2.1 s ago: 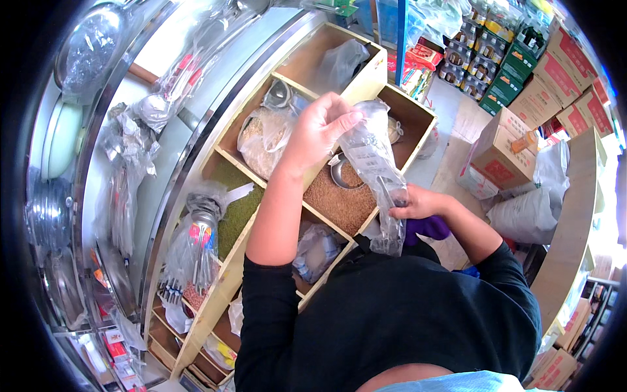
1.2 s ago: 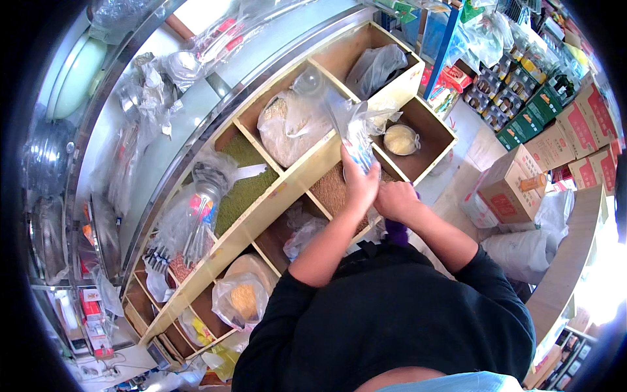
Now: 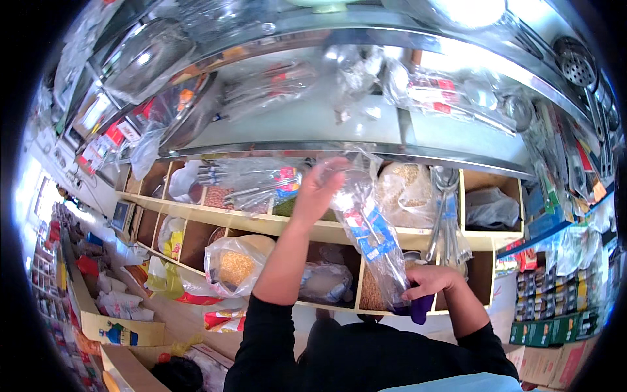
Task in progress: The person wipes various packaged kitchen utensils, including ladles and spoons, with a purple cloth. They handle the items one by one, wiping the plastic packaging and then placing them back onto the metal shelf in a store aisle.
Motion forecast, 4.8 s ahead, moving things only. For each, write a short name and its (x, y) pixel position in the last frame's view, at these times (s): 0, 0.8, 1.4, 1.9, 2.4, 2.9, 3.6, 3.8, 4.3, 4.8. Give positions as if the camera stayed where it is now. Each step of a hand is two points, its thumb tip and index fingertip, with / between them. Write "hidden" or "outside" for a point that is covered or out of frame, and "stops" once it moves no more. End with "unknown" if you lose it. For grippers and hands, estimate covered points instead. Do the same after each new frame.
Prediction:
bagged steel ladle with blue label: (368, 231) (261, 90) (282, 76) (302, 67) (307, 58) hidden hidden hidden hidden hidden
purple cloth: (419, 307) (235, 167) (233, 156) (348, 276) (401, 301) (480, 306) (505, 254) (464, 276) (441, 284) (450, 294)
bagged steel spatula: hidden hidden hidden hidden hidden (484, 98) (473, 223) (448, 222) (422, 213) (414, 207)
left hand: (339, 175)/(342, 161) (283, 84)/(286, 59) (298, 69)/(314, 57) (293, 65)/(304, 44) (418, 136)/(442, 118) (486, 92)/(491, 79) (468, 211)/(479, 214) (449, 216)/(465, 223) (429, 245)/(436, 246) (402, 243)/(405, 240)
right hand: (402, 298)/(397, 290) (226, 118)/(238, 121) (231, 114)/(231, 116) (378, 230)/(371, 227) (391, 287)/(400, 272) (470, 305)/(479, 289) (495, 245)/(504, 227) (452, 280)/(451, 265) (428, 277)/(426, 255) (439, 291)/(451, 269)

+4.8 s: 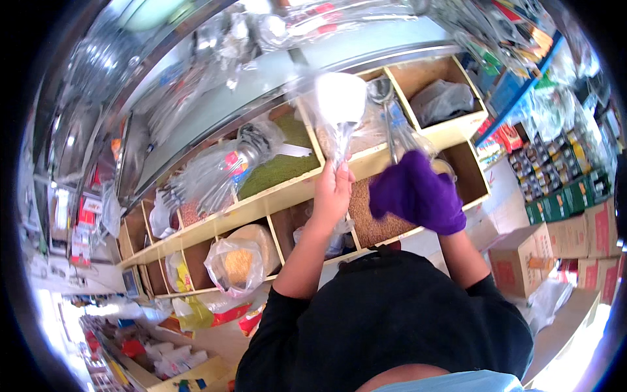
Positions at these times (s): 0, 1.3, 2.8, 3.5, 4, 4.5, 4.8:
purple cloth: (416, 193) (393, 197) (480, 237) (452, 282) (460, 277) (450, 286) (448, 293)
bagged steel spatula: (340, 127) (392, 144) (439, 212) (401, 169) (378, 155) (360, 154) (373, 128)
left hand: (345, 166)/(349, 162) (392, 190)/(383, 169) (404, 223)/(411, 224) (380, 203)/(382, 194) (372, 196)/(371, 183) (359, 181)/(357, 181) (370, 143)/(374, 148)
right hand: (404, 195)/(403, 168) (392, 171)/(389, 160) (501, 204)/(497, 205) (459, 268)/(475, 267) (469, 257)/(462, 266) (456, 276)/(450, 277) (453, 284)/(449, 288)

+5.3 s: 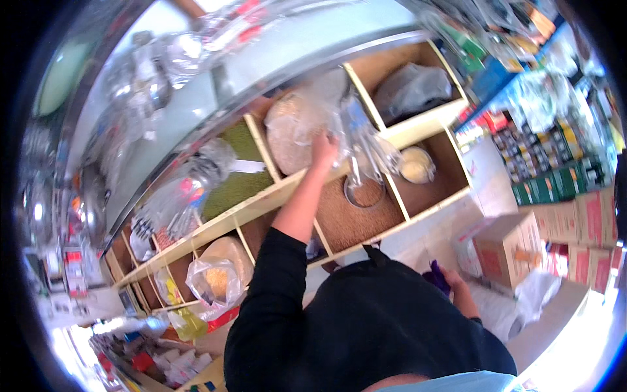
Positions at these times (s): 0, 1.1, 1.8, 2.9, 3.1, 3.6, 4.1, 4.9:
purple cloth: (436, 279) (439, 208) (305, 225) (253, 44) (241, 54) (246, 43) stops
empty clear plastic bag: hidden (154, 95) (154, 95) (158, 77) (158, 80) (158, 87) (163, 82) (159, 87)
left hand: (337, 138)/(329, 133) (309, 212)/(304, 204) (279, 227)/(295, 207) (154, 125)/(135, 105) (135, 108)/(135, 100) (148, 122)/(130, 103) (140, 114)/(129, 92) (146, 115)/(131, 98)
right hand: (439, 268)/(440, 273) (454, 183)/(437, 179) (303, 224)/(308, 203) (233, 80)/(239, 36) (210, 64)/(189, 31) (177, 93)/(163, 90) (183, 95)/(165, 95) (174, 106)/(158, 96)

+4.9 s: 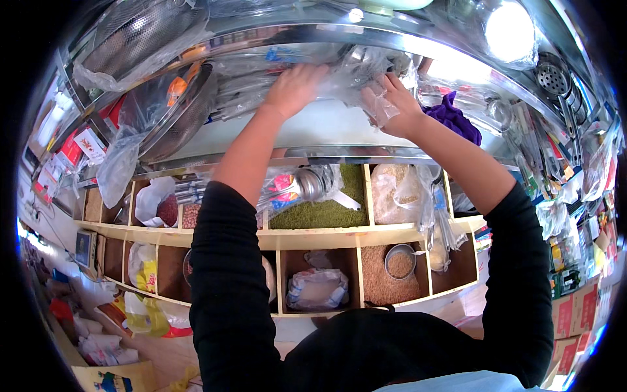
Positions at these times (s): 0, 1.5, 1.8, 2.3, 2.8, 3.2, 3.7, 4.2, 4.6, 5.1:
purple cloth: (451, 120) (451, 120) (451, 120) (451, 120) (449, 126) (407, 132) (353, 123) stops
empty clear plastic bag: (351, 83) (348, 80) (298, 82) (304, 77) (366, 79) (366, 79) hidden hidden hidden hidden
bagged steel ladle with red label: (443, 95) (443, 95) (443, 95) (443, 95) (443, 95) (443, 95) (443, 95) (450, 107) (453, 107) (401, 209)
left hand: (315, 92)/(323, 65) (319, 101)/(314, 70) (313, 111)/(305, 71) (295, 125)/(281, 85) (458, 146)/(465, 116) (408, 149)/(425, 130) (358, 140)/(369, 106) (422, 196)/(427, 170) (435, 209)/(440, 187) (444, 222)/(434, 204)
right hand: (372, 112)/(364, 92) (381, 124)/(368, 101) (428, 142)/(426, 119) (481, 146)/(486, 137) (459, 125)/(452, 86) (457, 116)/(452, 96) (470, 131)/(459, 106) (468, 113)/(468, 105) (469, 112)/(473, 107) (442, 201)/(445, 194)

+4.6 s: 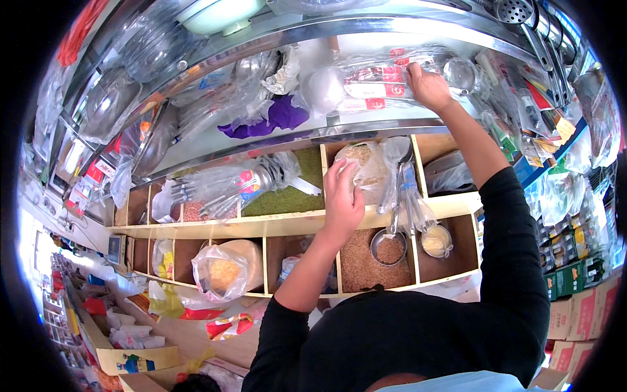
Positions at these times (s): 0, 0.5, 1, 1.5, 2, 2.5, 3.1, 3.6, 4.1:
purple cloth: (268, 119) (268, 119) (268, 119) (268, 119) (264, 118) (287, 146) (321, 185) (380, 171) (433, 198)
bagged steel ladle with red label: (387, 75) (311, 197) (263, 264) (250, 264) (225, 280) (242, 247) (297, 242) (341, 232) (358, 228)
left hand: (356, 188)/(353, 164) (355, 202)/(353, 183) (284, 275)/(286, 270) (275, 281)/(271, 271) (237, 294)/(240, 289) (256, 270)/(263, 266) (298, 266)/(305, 258) (332, 254)/(340, 247) (347, 239)/(353, 237)
right hand: (408, 76)/(413, 69) (366, 179)/(373, 172) (398, 191)/(401, 185) (324, 194)/(323, 186) (266, 136)/(267, 129) (267, 125)/(282, 111) (324, 215)/(301, 188) (382, 178)/(401, 156) (446, 202)/(452, 191)

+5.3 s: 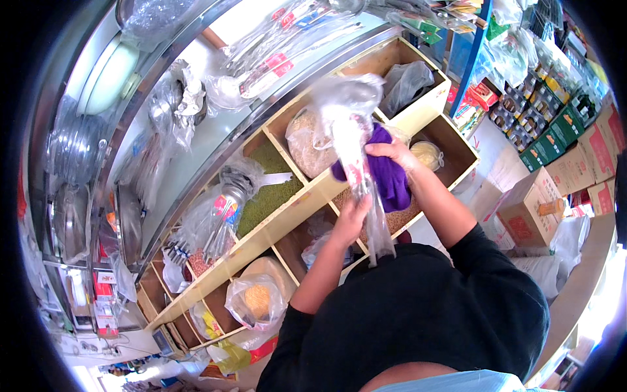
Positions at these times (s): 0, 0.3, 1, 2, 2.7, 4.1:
purple cloth: (382, 171) (383, 197) (432, 198) (389, 209) (357, 247) (338, 239)
bagged steel ladle with red label: (357, 162) (365, 150) (343, 119) (230, 231) (232, 221) (240, 228)
left hand: (364, 195)/(372, 206) (365, 199)/(376, 219) (343, 138)/(353, 147) (237, 265)/(231, 261) (230, 242)/(217, 240) (229, 241)/(222, 239)
right hand: (367, 148)/(357, 140) (377, 181)/(365, 170) (433, 190)/(423, 177) (373, 209)/(365, 198) (333, 252)/(328, 239) (300, 252)/(301, 218)

